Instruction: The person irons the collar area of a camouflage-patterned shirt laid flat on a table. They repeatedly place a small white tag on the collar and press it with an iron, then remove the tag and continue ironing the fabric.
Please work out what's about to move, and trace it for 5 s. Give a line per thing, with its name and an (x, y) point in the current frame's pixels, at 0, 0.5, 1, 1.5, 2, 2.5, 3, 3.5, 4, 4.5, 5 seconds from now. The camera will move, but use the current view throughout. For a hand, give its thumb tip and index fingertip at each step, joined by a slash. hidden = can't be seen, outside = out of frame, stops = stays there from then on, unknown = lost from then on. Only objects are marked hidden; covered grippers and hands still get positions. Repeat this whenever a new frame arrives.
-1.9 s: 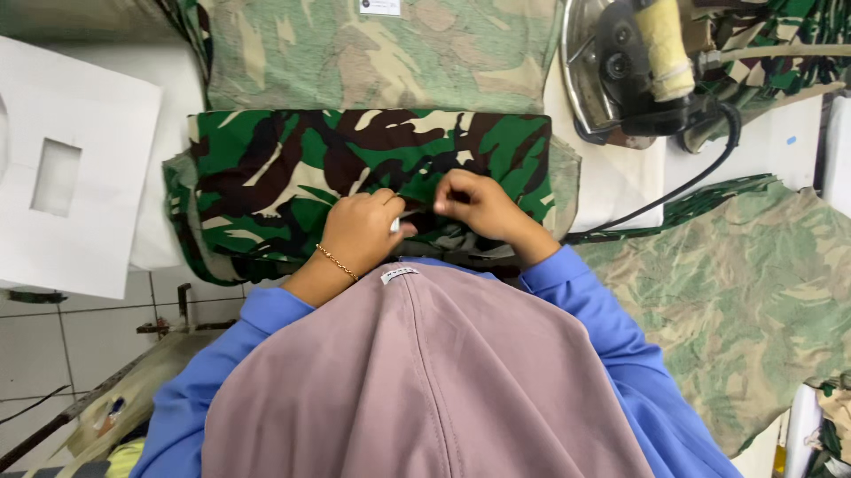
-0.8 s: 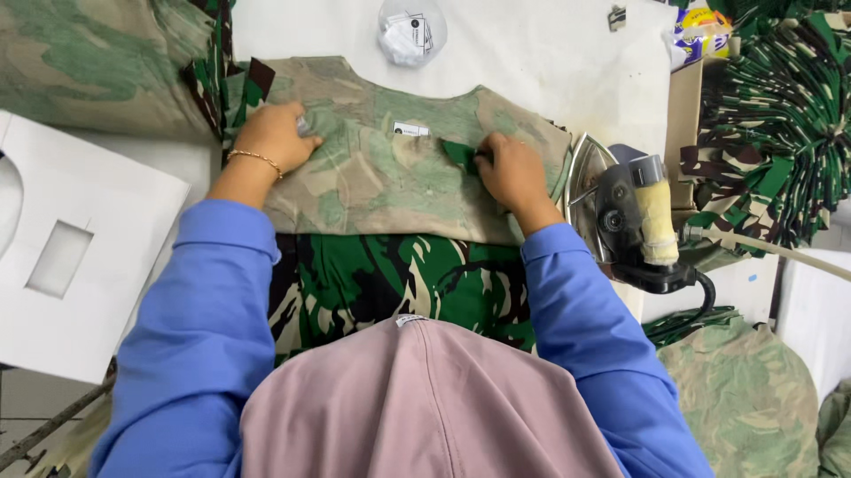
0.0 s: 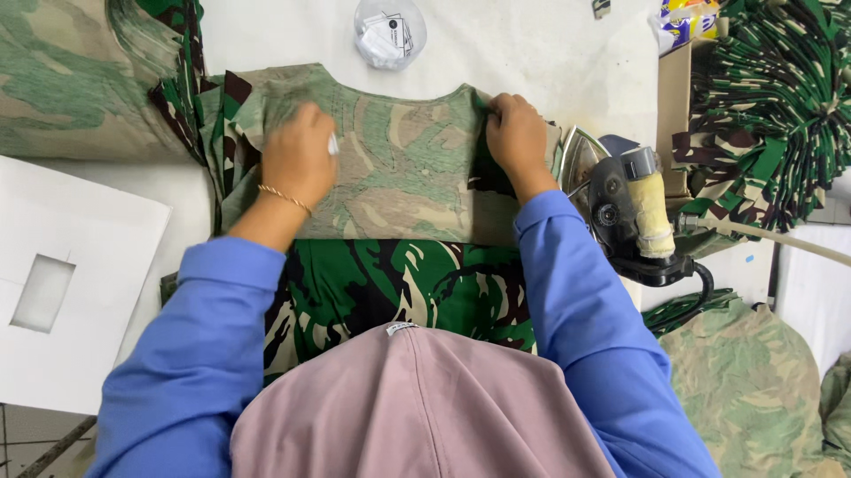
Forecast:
stack of white size tags: (331, 145) (294, 100) (358, 184) (357, 186) (293, 152) (411, 329) (413, 354) (382, 290) (365, 151) (368, 136) (367, 136)
camouflage shirt panel: (396, 167) (373, 163) (398, 167) (396, 167) (394, 164) (383, 166) stops
small white size tag: hidden hidden hidden hidden hidden hidden hidden (421, 298) (397, 142) (393, 135) (394, 135)
left hand: (326, 151)/(327, 137) (289, 93)/(288, 76) (352, 177)/(361, 148) (352, 173)/(360, 148) (282, 152)/(294, 134) (410, 308)/(438, 276) (407, 328)/(435, 298) (414, 297)/(403, 289) (375, 169)/(374, 143) (377, 149)/(376, 125) (376, 150)/(375, 127)
right hand: (492, 117)/(495, 110) (390, 150)/(398, 103) (448, 186)/(484, 145) (441, 137)/(454, 95) (452, 225)/(449, 178) (441, 343)/(446, 314) (438, 378)/(442, 378) (426, 304)/(429, 279) (404, 142)/(407, 133) (399, 152)/(404, 126) (398, 150)/(403, 123)

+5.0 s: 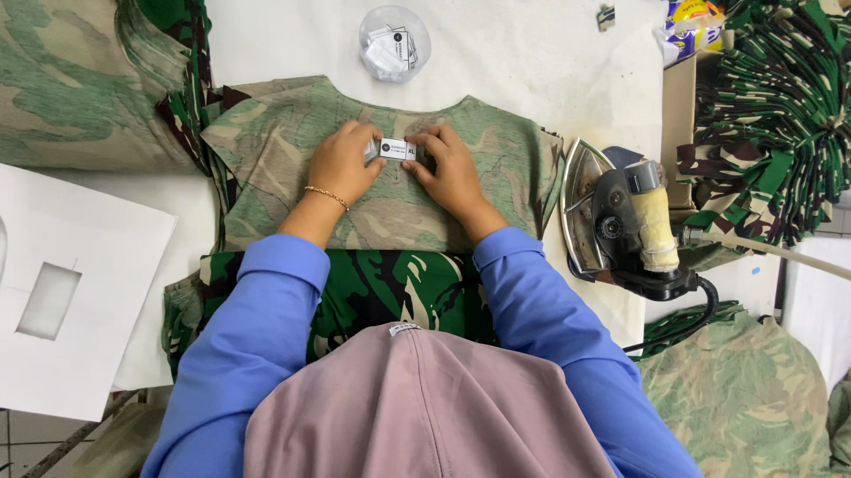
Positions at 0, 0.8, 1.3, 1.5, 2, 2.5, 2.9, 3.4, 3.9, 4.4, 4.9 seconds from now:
steam iron with yellow-wrapped handle: (628, 220) (627, 222) (570, 205) (455, 178) (490, 208) (629, 230) stops
stack of white size tags: (371, 150) (326, 288) (325, 281) (324, 285) (322, 284) (323, 281) (321, 332) (397, 347) (260, 380) (278, 192) (258, 88)
camouflage shirt panel: (386, 289) (386, 289) (386, 289) (386, 289) (386, 289) (386, 289) (386, 289) (376, 289) (381, 295) (396, 213) (390, 176)
left hand: (379, 164)/(378, 141) (326, 282)/(333, 265) (325, 284)/(324, 263) (324, 287)/(325, 268) (322, 288)/(325, 267) (326, 286)/(325, 267) (329, 325)/(340, 319) (396, 347)/(393, 346) (260, 389)/(270, 374) (286, 201)/(277, 196) (248, 101)/(256, 99)
right hand: (401, 164)/(406, 138) (635, 186)/(661, 182) (574, 175)/(607, 171) (414, 156)/(444, 135) (457, 172)/(492, 159) (644, 195)/(674, 190) (402, 366)/(413, 356) (438, 324)/(437, 337) (520, 372)/(514, 363) (512, 210)/(509, 204) (518, 121)/(523, 122)

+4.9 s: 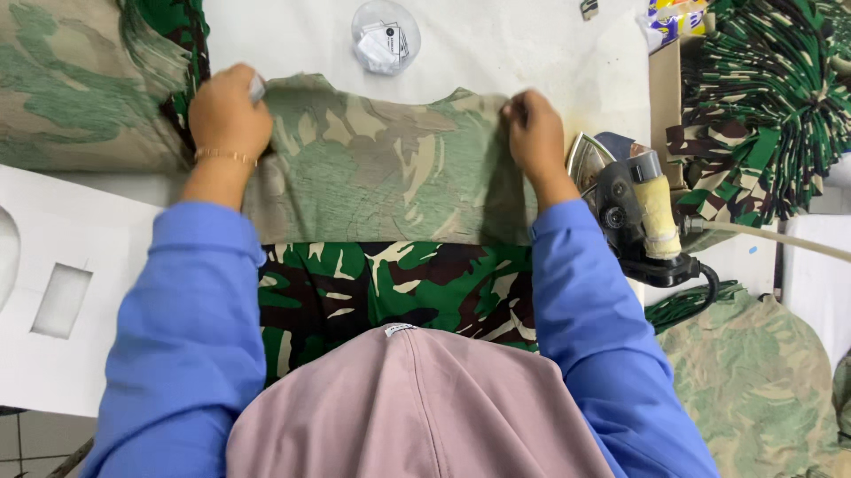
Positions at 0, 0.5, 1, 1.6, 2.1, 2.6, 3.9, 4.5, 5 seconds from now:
stack of white size tags: (257, 88) (266, 82) (325, 219) (355, 145) (354, 141) (356, 149) (415, 342) (349, 215) (363, 139)
small white size tag: hidden hidden hidden hidden hidden hidden hidden (410, 203) (387, 137)
left hand: (248, 101)/(255, 98) (267, 89)/(260, 94) (323, 226)/(333, 215) (348, 162)/(350, 138) (349, 154)/(353, 114) (357, 155)/(362, 138) (403, 295)/(448, 306) (382, 222)/(382, 214) (372, 159)/(368, 127)
right hand: (510, 109)/(514, 110) (482, 113)/(481, 101) (380, 158)/(372, 122) (378, 209)/(388, 169) (392, 217)/(381, 176) (474, 168)/(475, 130) (411, 367)/(426, 345) (404, 199)/(409, 189) (395, 156)/(396, 122)

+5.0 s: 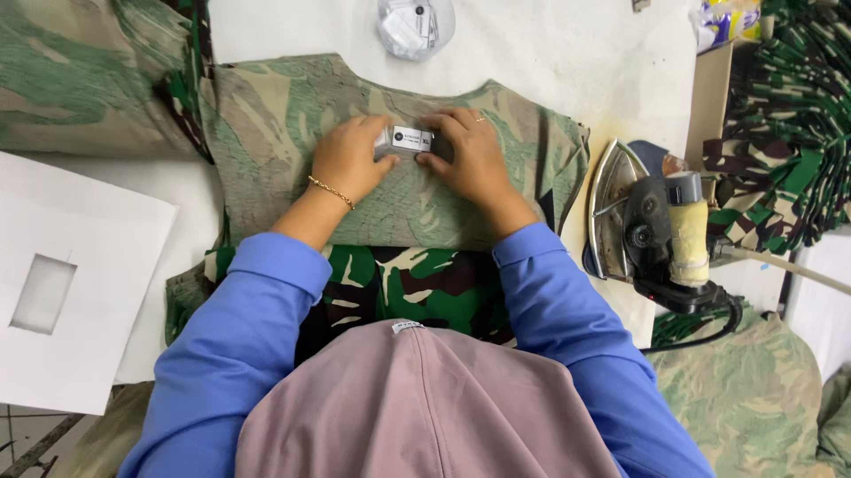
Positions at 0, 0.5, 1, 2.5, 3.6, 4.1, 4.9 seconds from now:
steam iron with yellow-wrapped handle: (657, 228) (657, 228) (657, 228) (606, 227) (652, 206) (662, 212) (661, 202)
stack of white size tags: (383, 138) (384, 133) (384, 132) (341, 313) (342, 312) (337, 241) (342, 347)
left hand: (392, 161)/(390, 124) (394, 151)/(395, 121) (395, 151)/(396, 121) (346, 303)/(344, 295) (337, 310)/(346, 293) (340, 249)/(345, 230) (336, 342)/(344, 319)
right hand: (418, 160)/(422, 123) (420, 150)/(425, 119) (420, 151)/(428, 122) (614, 211)/(646, 196) (676, 145)/(677, 188) (629, 173)/(645, 170) (450, 325)/(460, 276)

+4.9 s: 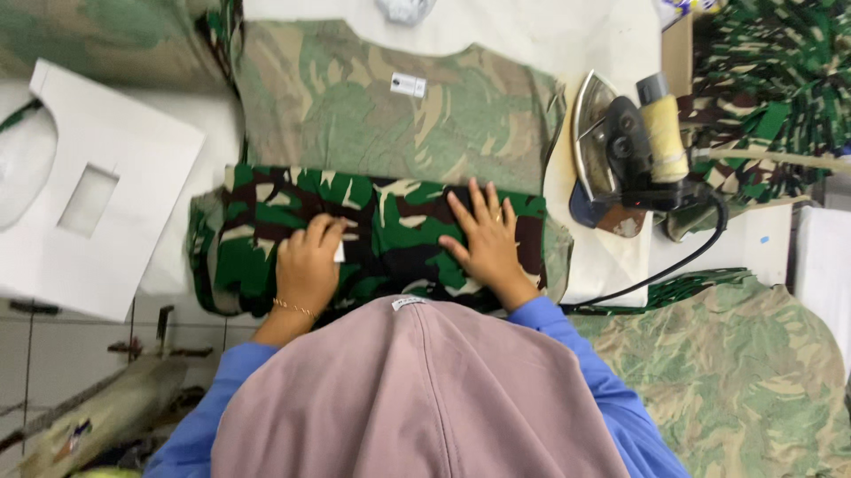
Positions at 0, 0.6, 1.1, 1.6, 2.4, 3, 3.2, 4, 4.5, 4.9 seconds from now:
stack of white size tags: (339, 250) (253, 250) (184, 235) (183, 173) (276, 41) (382, 116) (353, 63) (383, 103) (382, 101) (378, 90)
camouflage shirt panel: (386, 239) (386, 239) (380, 234) (374, 215) (400, 115) (401, 107) (393, 115) (406, 117) (400, 110) (400, 104)
left hand: (334, 244)/(341, 224) (273, 252)/(249, 243) (227, 231)/(223, 222) (215, 171)/(219, 171) (276, 56)/(267, 27) (375, 110)/(376, 110) (341, 60)/(356, 46) (373, 104)/(389, 84) (375, 94)/(395, 78) (372, 98)/(394, 66)
right hand: (440, 242)/(448, 196) (437, 232)/(446, 191) (365, 290)/(352, 241) (534, 247)/(525, 225) (520, 91)/(519, 75) (408, 133)/(406, 103) (411, 92)/(418, 53) (493, 70)/(497, 63) (400, 135)/(401, 95) (408, 151)/(419, 107)

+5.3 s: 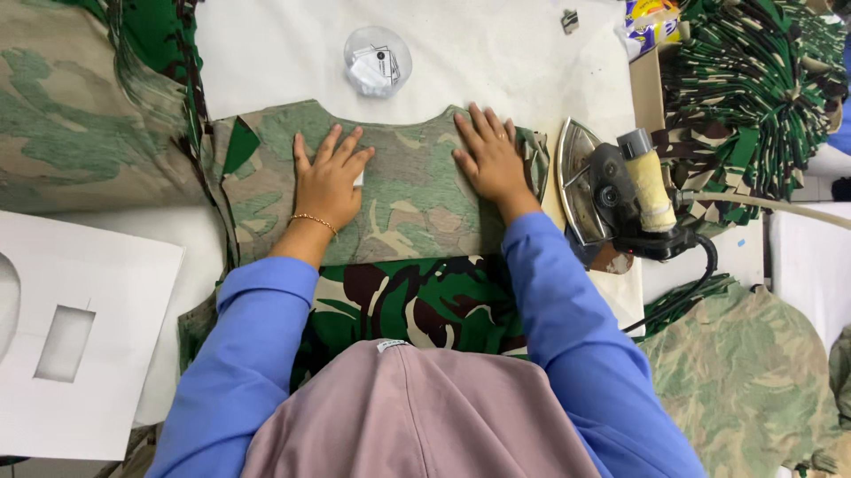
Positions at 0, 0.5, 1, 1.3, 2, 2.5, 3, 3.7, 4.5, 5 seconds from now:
stack of white size tags: (359, 178) (355, 177) (385, 308) (410, 367) (389, 324) (383, 296) (371, 303) (367, 307) (346, 165) (369, 153)
small white size tag: hidden hidden hidden hidden hidden hidden (412, 323) (409, 296) (395, 163) (393, 154)
left hand: (354, 186)/(372, 154) (351, 183)/(371, 153) (378, 264)/(416, 273) (404, 308)/(452, 317) (374, 279)/(429, 269) (363, 253)/(414, 245) (407, 290)/(408, 277) (402, 287)/(400, 274) (377, 180)/(368, 169) (379, 166)/(375, 146)
right hand: (450, 154)/(453, 118) (431, 168)/(442, 128) (377, 361)/(381, 317) (401, 393)/(421, 347) (385, 356)/(398, 344) (391, 331)/(392, 332) (411, 298)/(417, 286) (424, 284)/(423, 283) (403, 150)/(402, 151) (403, 167)/(403, 146)

